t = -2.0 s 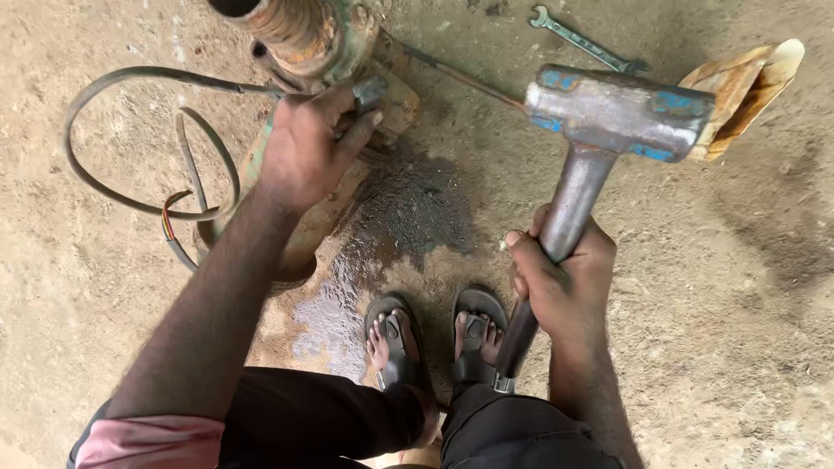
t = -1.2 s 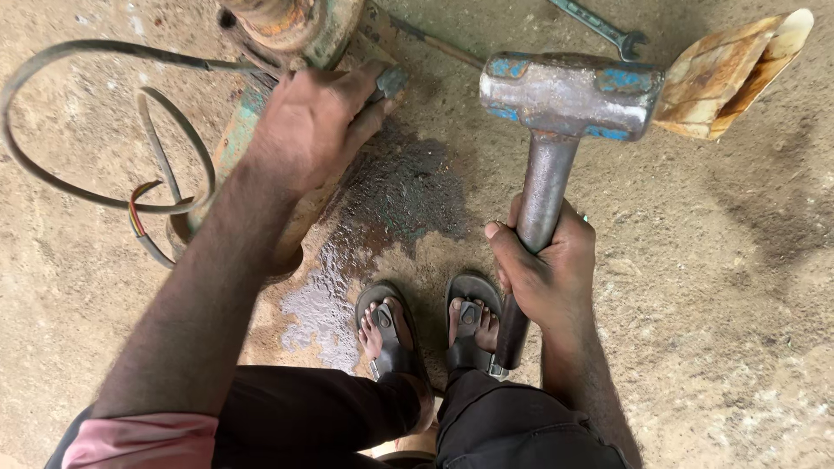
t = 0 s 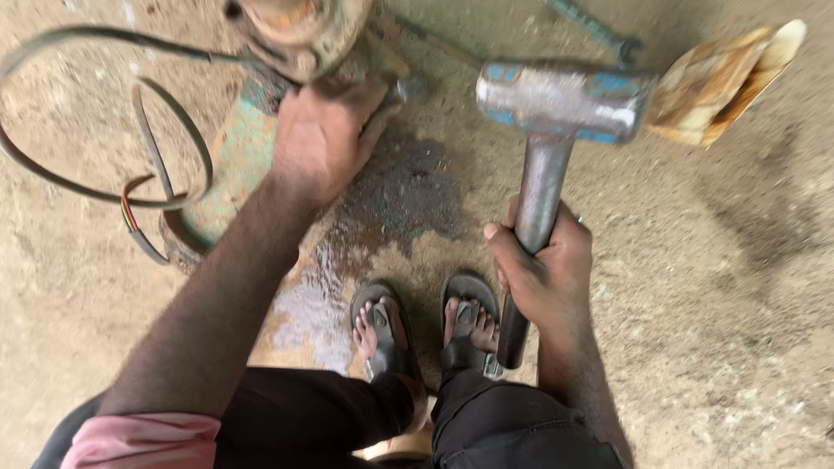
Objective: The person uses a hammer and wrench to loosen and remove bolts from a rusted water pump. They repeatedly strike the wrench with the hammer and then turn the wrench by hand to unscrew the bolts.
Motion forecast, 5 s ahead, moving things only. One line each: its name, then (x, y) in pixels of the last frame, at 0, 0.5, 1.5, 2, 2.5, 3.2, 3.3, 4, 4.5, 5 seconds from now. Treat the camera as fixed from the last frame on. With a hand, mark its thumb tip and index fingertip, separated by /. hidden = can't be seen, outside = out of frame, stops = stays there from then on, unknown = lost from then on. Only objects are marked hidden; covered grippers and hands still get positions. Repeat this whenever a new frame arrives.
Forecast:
sledgehammer with blue-marked head: (543, 176) (826, 205) (603, 180) (581, 174) outside (576, 178) (573, 178) (740, 203) (531, 183) (578, 185)
short steel chisel: (395, 94) (401, 90) (367, 76) (390, 82) (399, 87) (360, 66) (362, 70) (398, 85) (377, 89) (368, 64)
left hand: (391, 96)/(386, 98) (361, 115)/(385, 90) (374, 89)/(375, 84) (385, 90)/(385, 81) (379, 108)/(389, 80) (371, 87)/(365, 80) (371, 89)/(364, 83) (379, 97)/(389, 77) (376, 111)/(386, 75) (371, 62)/(367, 46)
right hand: (492, 231)/(507, 231) outside (531, 223)/(551, 224) (517, 229)/(533, 230) outside (513, 232)/(530, 230) (511, 233)/(529, 231) (635, 238)/(660, 243) (498, 231)/(506, 212) (516, 233)/(534, 231)

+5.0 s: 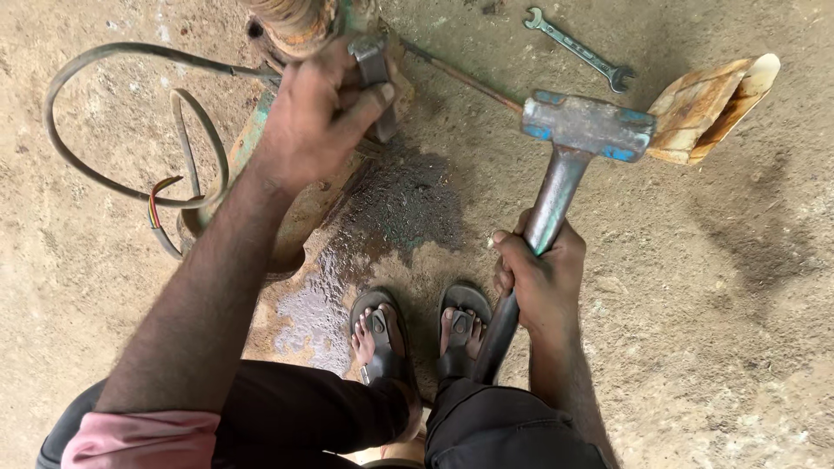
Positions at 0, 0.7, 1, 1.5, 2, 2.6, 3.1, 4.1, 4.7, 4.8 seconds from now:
sledgehammer with blue-marked head: (555, 198) (552, 198) (553, 203) (553, 205) (539, 210) (543, 210) (616, 209) (547, 206) stops
short steel chisel: (377, 89) (379, 86) (378, 83) (405, 109) (396, 98) (396, 99) (424, 112) (399, 71) (396, 96) (397, 98)
left hand: (379, 88)/(377, 74) (389, 95)/(380, 96) (386, 94)/(377, 99) (401, 110)/(398, 109) (397, 113)/(390, 113) (402, 110)/(391, 107) (401, 122)/(412, 106) (408, 86)/(398, 81) (403, 106)/(391, 104) (407, 107)/(394, 104)
right hand: (501, 238)/(517, 237) (500, 240)/(513, 239) (501, 241)/(515, 241) (502, 245)/(517, 245) (493, 249)/(507, 249) (496, 249)/(509, 248) (566, 248)/(581, 251) (502, 237)/(519, 238) (496, 240)/(510, 240) (498, 240)/(512, 240)

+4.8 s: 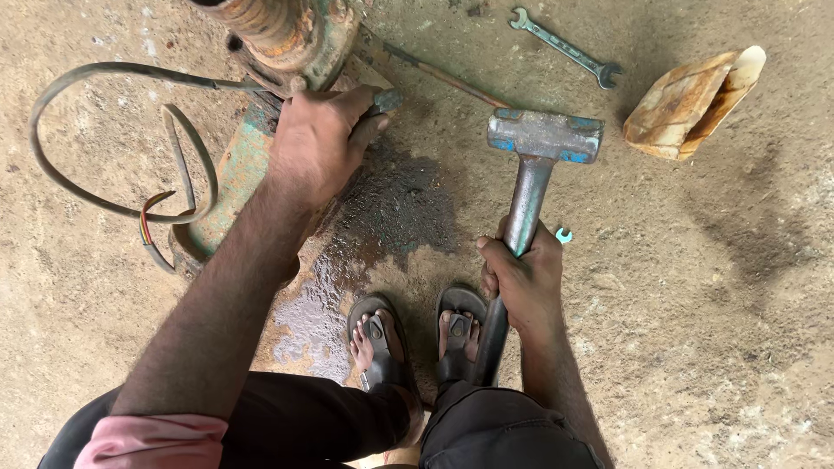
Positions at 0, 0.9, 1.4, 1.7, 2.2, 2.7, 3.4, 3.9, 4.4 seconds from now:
sledgehammer with blue-marked head: (525, 208) (492, 227) (521, 231) (514, 229) (496, 235) stops
short steel chisel: (377, 104) (405, 143) (429, 198) (416, 199) (452, 238) (462, 261) stops
small shiny open-end wrench: (559, 240) (559, 240) (559, 240) (559, 240) (548, 250) (545, 228) (205, 90) (195, 95) (187, 100)
left hand: (387, 113)/(374, 110) (391, 158)/(398, 141) (425, 208)/(436, 194) (419, 220)/(405, 217) (457, 246)/(456, 242) (364, 187)/(357, 184) (250, 162)/(229, 144) (259, 164)/(240, 149) (258, 167)/(236, 148)
right hand: (484, 242)/(498, 242) (460, 252)/(470, 247) (488, 251)/(499, 255) (496, 241)/(508, 222) (539, 225)/(548, 229) (555, 202)/(566, 205) (325, 116)/(334, 106) (293, 110)/(295, 85) (302, 113)/(318, 103)

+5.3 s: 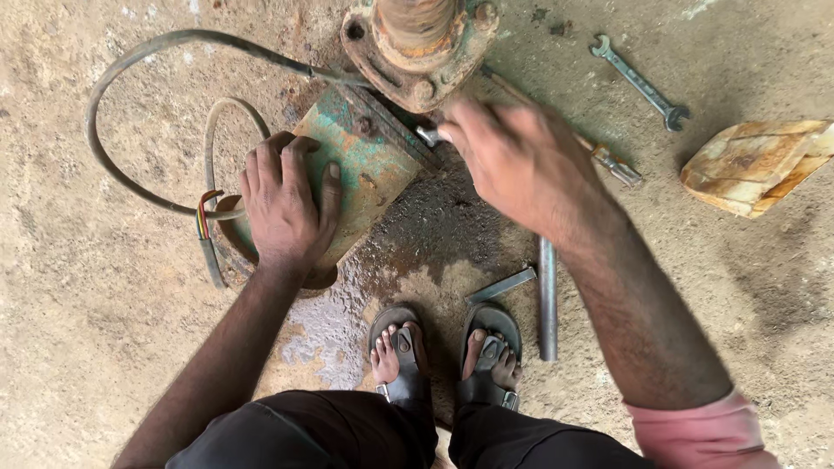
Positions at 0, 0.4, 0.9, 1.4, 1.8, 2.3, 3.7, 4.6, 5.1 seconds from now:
small shiny open-end wrench: (439, 135) (438, 142) (433, 142) (445, 149) (443, 147) (472, 162) (431, 140) (450, 150) (502, 128)
right hand: (449, 124)/(460, 122) (459, 142)/(465, 143) (459, 134)/(468, 132) (470, 160)/(472, 160) (466, 162)/(472, 160) (498, 186)/(488, 166) (471, 166)/(470, 160) (470, 171)/(466, 154) (500, 121)/(499, 113)

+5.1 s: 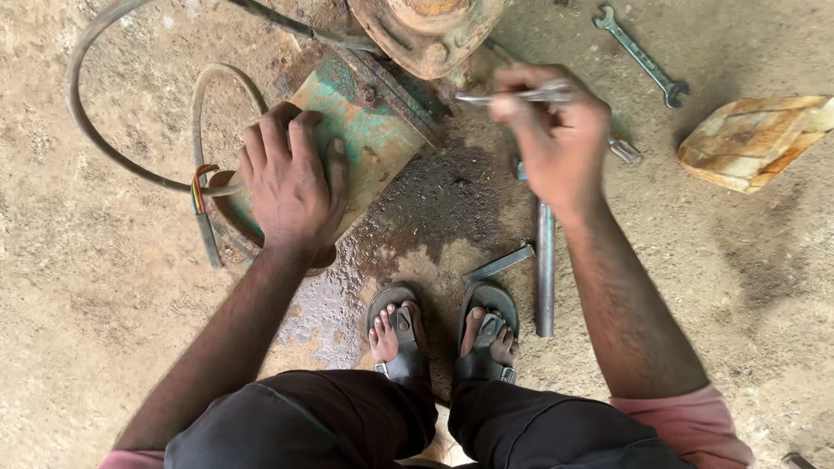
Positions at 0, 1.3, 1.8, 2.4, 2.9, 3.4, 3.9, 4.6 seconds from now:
small shiny open-end wrench: (511, 96) (455, 124) (490, 137) (517, 102) (524, 119) (597, 154) (561, 173) (530, 223)
right hand: (508, 90)/(506, 82) (489, 138)/(482, 131) (495, 160)/(484, 142) (462, 110)/(472, 131) (460, 105)/(468, 127) (511, 149)/(511, 147) (508, 186)/(510, 180) (640, 97)/(664, 62)

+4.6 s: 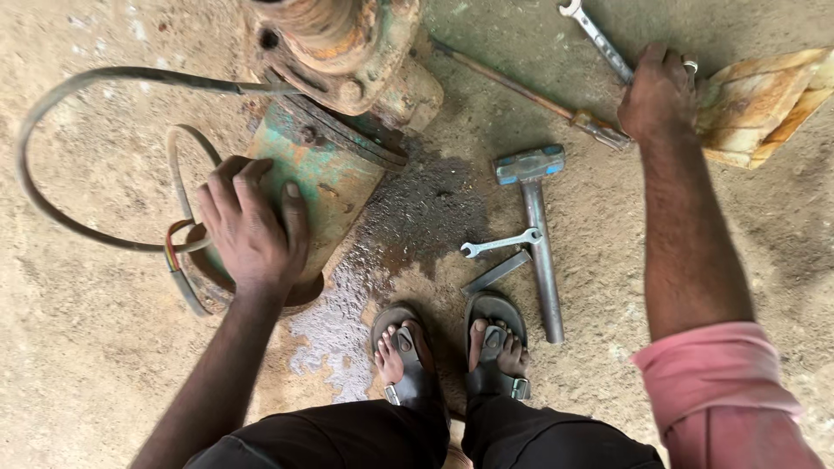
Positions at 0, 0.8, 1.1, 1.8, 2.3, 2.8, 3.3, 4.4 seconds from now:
larger dark open-end wrench: (609, 52) (410, 151) (412, 161) (416, 181) (396, 166) (371, 166) (389, 175) (474, 235)
right hand: (619, 81)/(640, 39) (467, 150)/(466, 169) (452, 114)/(475, 100) (476, 215)/(456, 186) (446, 170)/(465, 181) (451, 180)/(461, 193) (462, 197)/(467, 205) (506, 257)/(496, 246)

